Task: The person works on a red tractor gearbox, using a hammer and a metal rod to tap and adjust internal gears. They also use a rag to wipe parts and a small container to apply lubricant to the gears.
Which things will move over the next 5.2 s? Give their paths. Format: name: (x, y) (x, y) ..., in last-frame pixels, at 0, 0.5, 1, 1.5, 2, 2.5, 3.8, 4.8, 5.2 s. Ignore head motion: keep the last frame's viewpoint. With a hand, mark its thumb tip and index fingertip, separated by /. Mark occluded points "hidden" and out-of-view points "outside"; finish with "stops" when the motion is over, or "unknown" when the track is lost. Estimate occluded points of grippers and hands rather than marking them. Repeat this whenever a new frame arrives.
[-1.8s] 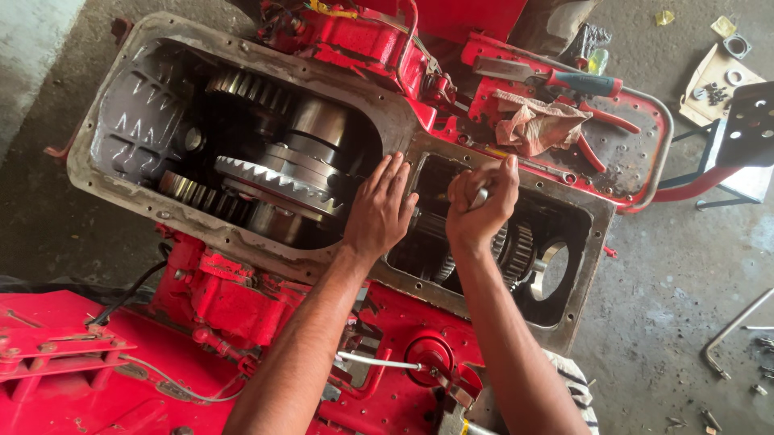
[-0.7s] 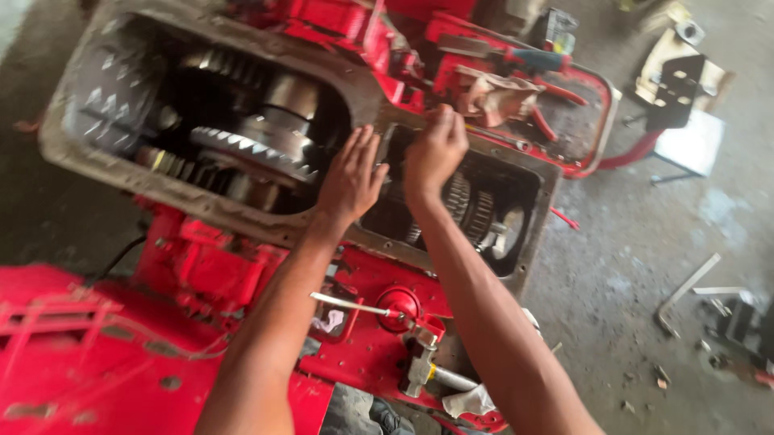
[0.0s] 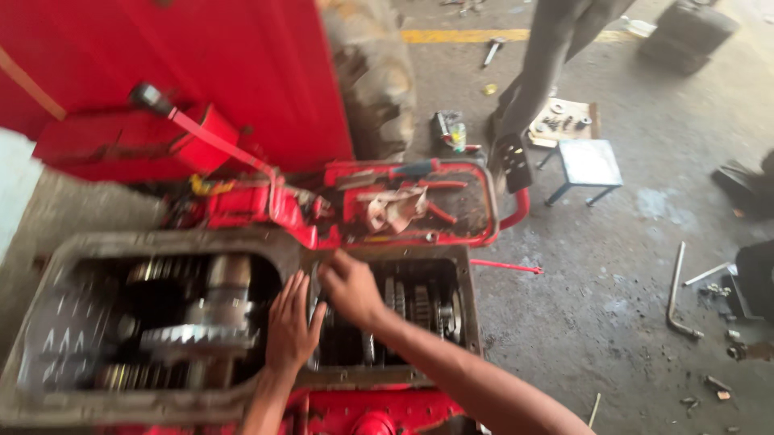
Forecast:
metal gear shift fork with rail: hidden hidden outside outside outside (763, 129) outside outside outside
left hand: (326, 305)/(307, 277) (329, 302)/(316, 276) (357, 171)/(353, 141) outside outside outside outside outside outside
right hand: (325, 269)/(331, 270) (424, 314)/(420, 299) outside/(764, 306) outside outside/(715, 33) outside/(705, 90) outside outside outside

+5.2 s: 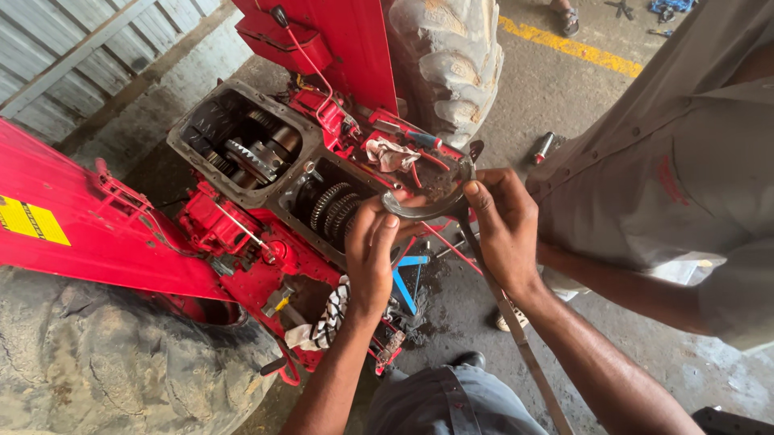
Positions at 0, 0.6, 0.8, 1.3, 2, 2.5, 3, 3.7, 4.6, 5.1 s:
metal gear shift fork with rail: (472, 242) (485, 257) (482, 250) (486, 262) (487, 306) (500, 315) (592, 240) (590, 222) (538, 228) (514, 169)
left hand: (390, 214)/(403, 196) (389, 208)/(401, 196) (393, 207)/(405, 195) (405, 206)/(414, 203) (438, 219)/(457, 221) (447, 232)/(456, 225) (502, 215)/(505, 195) (551, 264)/(565, 257) (490, 270)/(489, 255) (292, 250)/(296, 243)
right hand: (471, 186)/(468, 186) (474, 196)/(478, 192) (479, 192)/(478, 190) (479, 191)/(471, 199) (468, 235)/(442, 252) (469, 242)/(446, 255) (516, 192)/(528, 167) (619, 174)/(623, 172) (659, 182)/(648, 190) (421, 240)/(417, 232)

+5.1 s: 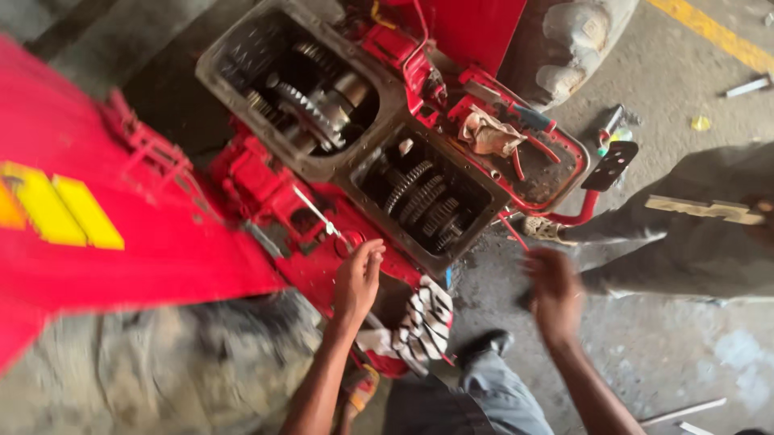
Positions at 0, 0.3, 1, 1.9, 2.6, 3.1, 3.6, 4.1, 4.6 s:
silver ring spanner: (405, 147) (407, 149) hidden (457, 119) (444, 143) (411, 197) (390, 224) (397, 203) (426, 182)
left hand: (379, 253)/(381, 242) (375, 214)/(376, 200) (347, 165)/(348, 160) (388, 174)/(388, 130) (384, 170)/(382, 132) (385, 172)/(382, 136) stops
right hand: (545, 265)/(538, 253) (407, 156)/(411, 139) (413, 123)/(407, 117) (454, 117)/(451, 113) (423, 143)/(424, 146) (395, 194)/(395, 188) (375, 223)/(374, 214) (388, 195)/(384, 191) (404, 177)/(403, 184)

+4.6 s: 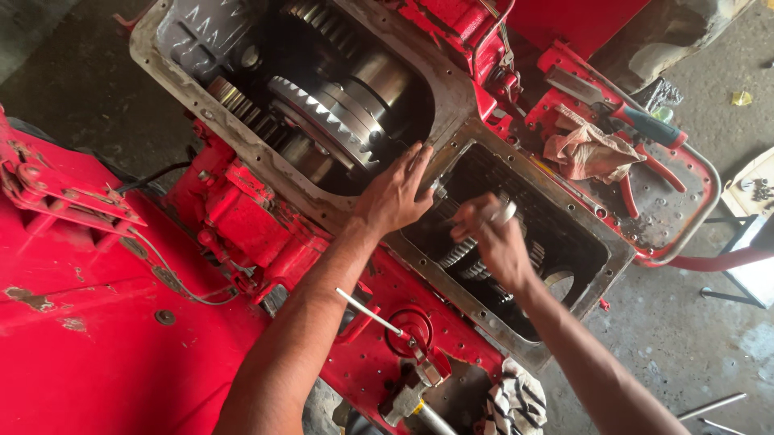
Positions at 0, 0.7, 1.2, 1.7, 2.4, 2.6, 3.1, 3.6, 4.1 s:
silver ring spanner: (496, 213) (461, 257) (492, 192) (442, 275) (468, 249) (475, 241) (495, 221) (457, 256) hidden
right hand: (468, 211)/(462, 216) (440, 256)/(430, 250) (470, 190)/(461, 197) (423, 270)/(421, 262) (427, 244)/(428, 236) (486, 174)/(480, 167) (474, 201)/(474, 219) (429, 236)/(439, 247) (475, 214)/(463, 208)

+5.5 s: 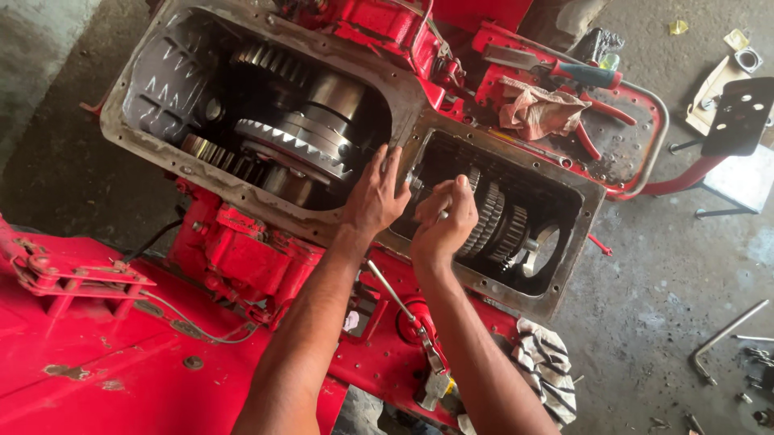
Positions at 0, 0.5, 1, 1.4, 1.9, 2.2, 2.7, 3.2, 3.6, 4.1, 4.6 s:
silver ring spanner: (443, 214) hidden hidden hidden hidden hidden hidden (416, 191) (415, 208) (531, 225) outside
black and white striped rag: (544, 369) (544, 369) (544, 369) (544, 369) (544, 369) (544, 369) (544, 369) (544, 369) (552, 381) (758, 423) outside
left hand: (407, 183)/(394, 145) (409, 180)/(395, 134) (409, 181)/(397, 131) (407, 182)/(395, 132) (418, 190)/(406, 148) (426, 218)/(425, 213) (429, 193)/(417, 182) (425, 213)/(415, 207) (416, 221)/(408, 214) (547, 253)/(525, 230) outside
right hand: (469, 183)/(442, 191) (454, 177)/(442, 178) (458, 169)/(447, 165) (455, 168)/(442, 166) (418, 186)/(418, 179) (415, 192)/(414, 179) (421, 151)/(426, 143) (525, 286)/(524, 284) (529, 381)/(527, 372) (624, 293)/(596, 280) (533, 412)/(515, 363)

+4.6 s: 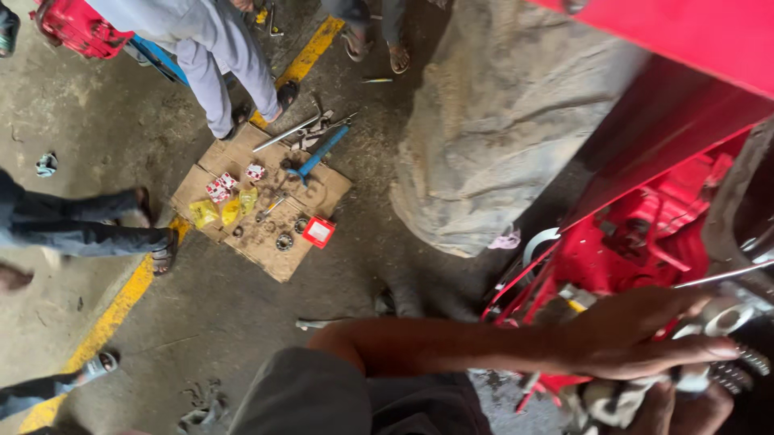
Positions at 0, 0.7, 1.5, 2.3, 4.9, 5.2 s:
silver ring spanner: (708, 332) (499, 245) (487, 246) (255, 146) hidden (310, 232)
black and white striped rag: (647, 384) (506, 325) (508, 230) (229, 117) hidden (321, 258)
blue T-shaped metal tool: (317, 156) (317, 156) (317, 156) (317, 156) (269, 183) outside
left hand: (716, 362)/(707, 336) (510, 211)/(545, 223) (495, 228)/(513, 196) (263, 148)/(250, 117) (292, 211)/(304, 201) (338, 238)/(366, 221)
right hand: (661, 380)/(704, 375) (511, 318)/(531, 298) (493, 250)/(495, 226) (280, 136)/(273, 138) (291, 220)/(321, 212) (399, 428)/outside

